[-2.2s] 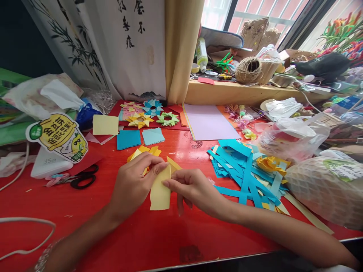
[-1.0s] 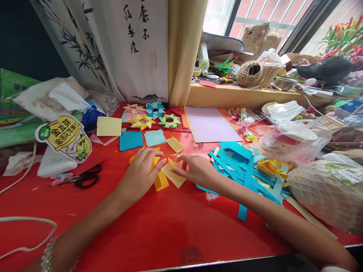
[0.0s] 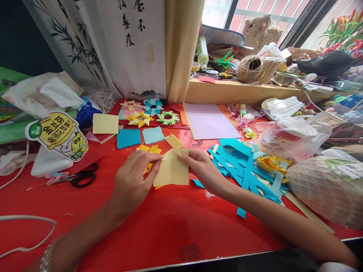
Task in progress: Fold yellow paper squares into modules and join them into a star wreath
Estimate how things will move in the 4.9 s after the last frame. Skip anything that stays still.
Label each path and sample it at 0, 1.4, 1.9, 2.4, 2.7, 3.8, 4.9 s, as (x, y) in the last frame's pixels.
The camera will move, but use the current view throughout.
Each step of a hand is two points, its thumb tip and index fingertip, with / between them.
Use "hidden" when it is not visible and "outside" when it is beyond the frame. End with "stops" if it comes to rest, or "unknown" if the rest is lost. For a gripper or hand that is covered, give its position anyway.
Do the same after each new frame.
pale yellow origami square: (173, 167) (183, 178) (180, 175) (178, 179) (175, 175) (175, 174) (170, 179)
pale yellow paper sheet: (162, 173) (139, 158) stops
left hand: (159, 162)/(162, 160) (177, 171)/(174, 174) (172, 169)/(174, 169) (172, 163)/(170, 167) (166, 159)/(165, 164) (170, 166)/(167, 165) (167, 161)/(167, 164)
right hand: (177, 152)/(167, 155) (176, 160)/(175, 166) (174, 164)/(176, 168) (170, 171)/(172, 173) (168, 176)/(170, 177) (170, 170)/(170, 172) (175, 170)/(165, 161)

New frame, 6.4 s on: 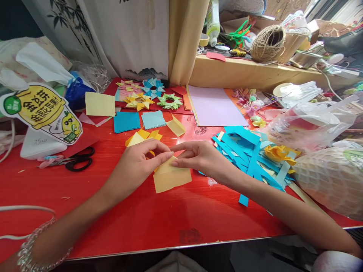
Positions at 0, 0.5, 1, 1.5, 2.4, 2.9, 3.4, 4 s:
pale yellow origami square: (172, 174) (161, 145) (178, 159) (176, 156) (179, 161) (179, 155) (180, 159) (177, 161)
left hand: (175, 151)/(170, 159) (146, 127)/(145, 128) (175, 154)/(171, 154) (172, 146)/(169, 148) (176, 151)/(172, 154) (172, 149)/(168, 152) (174, 152)/(169, 156) (173, 148)/(170, 155)
right hand: (171, 164)/(167, 156) (193, 123)/(183, 132) (179, 149)/(174, 148) (183, 148)/(167, 141) (178, 149)/(169, 149) (185, 142)/(173, 141) (181, 143)/(183, 155) (190, 152)/(171, 147)

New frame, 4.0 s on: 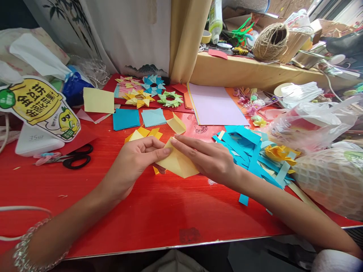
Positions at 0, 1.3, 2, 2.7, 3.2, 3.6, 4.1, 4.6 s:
pale yellow origami square: (178, 159) (180, 163) (167, 132) (178, 141) (178, 149) (175, 150) (176, 149) (176, 153)
left hand: (175, 147)/(171, 153) (177, 154)/(173, 155) (154, 131)/(152, 134) (176, 152)/(174, 150) (174, 148)/(168, 145) (169, 145)/(164, 143) (167, 142)/(165, 138) (164, 141)/(169, 139)
right hand: (191, 151)/(172, 145) (176, 154)/(180, 161) (190, 124)/(178, 135) (177, 146)/(173, 148) (173, 154)/(175, 156) (175, 150)/(177, 156) (183, 142)/(175, 141) (184, 140)/(178, 141)

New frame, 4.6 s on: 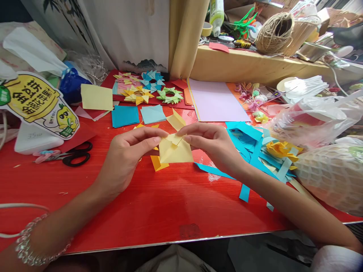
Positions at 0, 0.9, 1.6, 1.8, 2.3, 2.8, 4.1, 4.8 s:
pale yellow origami square: (175, 150) (174, 156) (177, 154) (176, 155) (171, 160) (174, 145) (167, 137) (171, 148)
left hand: (162, 137)/(167, 136) (171, 142)/(170, 149) (172, 146)/(170, 135) (172, 146)/(170, 135) (170, 142)/(166, 151) (170, 145)/(168, 144) (160, 132)/(161, 123) (173, 147)/(171, 147)
right hand: (184, 136)/(177, 137) (176, 147)/(170, 145) (176, 143)/(170, 144) (176, 145)/(172, 148) (174, 147)/(171, 154) (181, 135)/(177, 138) (182, 142)/(171, 138) (174, 149)/(173, 145)

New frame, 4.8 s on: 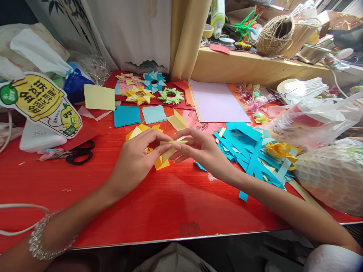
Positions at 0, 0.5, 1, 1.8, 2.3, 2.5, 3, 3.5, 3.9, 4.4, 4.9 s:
pale yellow origami square: (172, 147) (171, 149) (171, 147) (174, 142) (167, 154) (168, 156) (169, 149) (172, 144) (172, 142) (172, 138) (172, 137)
left hand: (174, 146)/(172, 146) (173, 145)/(171, 141) (175, 144)/(171, 143) (174, 146)/(166, 153) (172, 144)/(166, 154) (174, 145)/(166, 156) (177, 150)/(167, 158) (172, 145)/(166, 156) (172, 145)/(168, 153) (169, 139)/(168, 131) (166, 138)/(168, 138)
right hand: (175, 148)/(174, 144) (177, 144)/(171, 146) (177, 145)/(172, 148) (178, 139)/(177, 144) (170, 158)/(170, 158) (169, 163)/(173, 168) (173, 157)/(176, 163) (177, 146)/(180, 156) (177, 142)/(184, 154) (179, 138)/(182, 134) (181, 140)/(176, 138)

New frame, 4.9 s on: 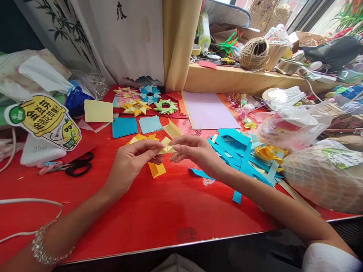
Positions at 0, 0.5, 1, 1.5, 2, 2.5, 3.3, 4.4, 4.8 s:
pale yellow origami square: (166, 147) (168, 150) (167, 151) (168, 152) (169, 153) (166, 156) (170, 157) (166, 154) (162, 158)
left hand: (161, 148)/(162, 147) (168, 153)/(164, 152) (167, 153)/(162, 149) (168, 154)/(164, 160) (174, 159)/(167, 159) (166, 152)/(162, 157) (172, 165)/(177, 147) (164, 150)/(158, 159) (169, 157)/(164, 163)
right hand: (174, 149)/(170, 147) (171, 150)/(171, 153) (170, 152)/(168, 152) (170, 150)/(171, 156) (170, 149)/(171, 154) (166, 159)/(169, 165) (168, 158)/(167, 168) (167, 158)/(169, 168) (167, 162)/(170, 173)

